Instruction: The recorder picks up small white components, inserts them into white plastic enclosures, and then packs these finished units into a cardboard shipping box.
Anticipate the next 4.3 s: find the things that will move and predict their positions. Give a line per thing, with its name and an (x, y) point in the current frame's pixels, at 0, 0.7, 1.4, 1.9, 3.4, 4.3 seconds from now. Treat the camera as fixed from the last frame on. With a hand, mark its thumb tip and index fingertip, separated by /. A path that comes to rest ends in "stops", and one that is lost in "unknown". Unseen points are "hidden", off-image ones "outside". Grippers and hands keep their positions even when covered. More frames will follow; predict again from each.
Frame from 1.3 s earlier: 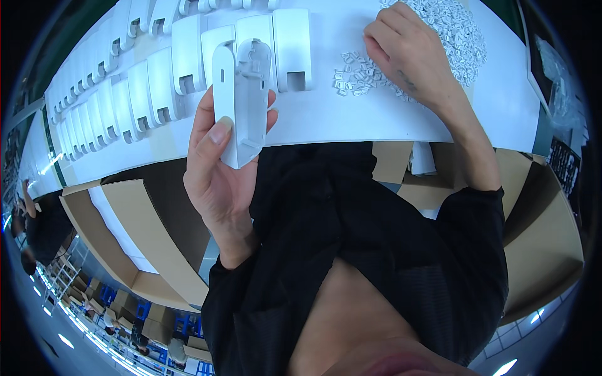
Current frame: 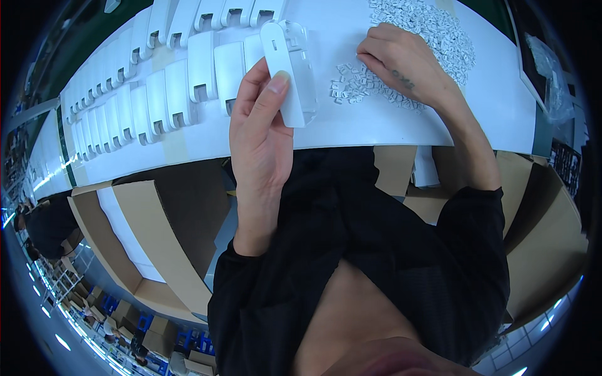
white plastic enclosure: (289, 74) (340, 73) (352, 44) (346, 30) (224, 81) (314, 83)
small white plastic clip: hidden hidden (358, 21) (351, 2) hidden hidden
left hand: (272, 84)/(273, 62) (341, 93)/(329, 50) (353, 54)/(342, 20) (349, 43)/(336, 14) (197, 85)/(204, 60) (290, 71)/(317, 50)
right hand: (371, 54)/(371, 52) (354, 52)/(345, 51) (372, 21)/(360, 21) (369, 12)/(355, 16) (343, 48)/(340, 42) (345, 65)/(344, 60)

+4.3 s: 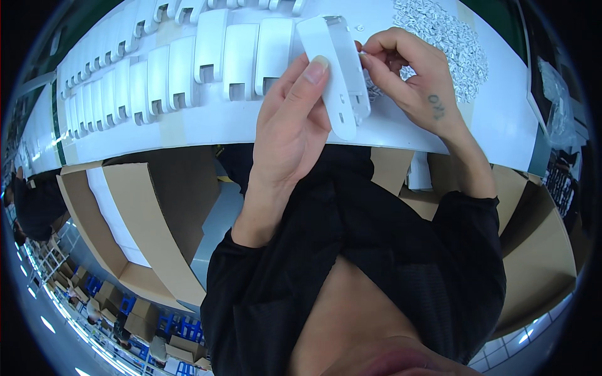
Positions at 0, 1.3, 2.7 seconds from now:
white plastic enclosure: (336, 77) (337, 67) (260, 94)
small white plastic clip: (362, 54) (348, 114) hidden
left hand: (314, 62)/(341, 44) (334, 80)/(333, 45) (185, 125)/(211, 69)
right hand: (367, 63)/(366, 58) (359, 121)/(360, 123) (364, 56)/(364, 54)

